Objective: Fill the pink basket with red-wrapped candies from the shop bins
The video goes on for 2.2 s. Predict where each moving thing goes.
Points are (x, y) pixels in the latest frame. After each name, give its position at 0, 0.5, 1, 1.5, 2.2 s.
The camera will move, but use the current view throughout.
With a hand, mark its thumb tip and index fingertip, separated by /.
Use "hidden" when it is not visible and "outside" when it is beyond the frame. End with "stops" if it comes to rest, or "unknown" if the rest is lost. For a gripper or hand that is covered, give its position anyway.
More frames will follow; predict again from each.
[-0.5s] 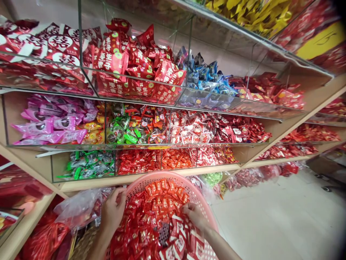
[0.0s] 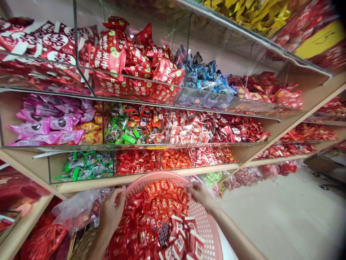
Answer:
handful of red-orange wrapped candies: hidden hidden (181, 157) (179, 158) (165, 198)
right hand: (188, 187)/(188, 190) (177, 163)/(182, 160) (178, 163)/(179, 159) (178, 163)/(179, 159) (165, 203)/(165, 196)

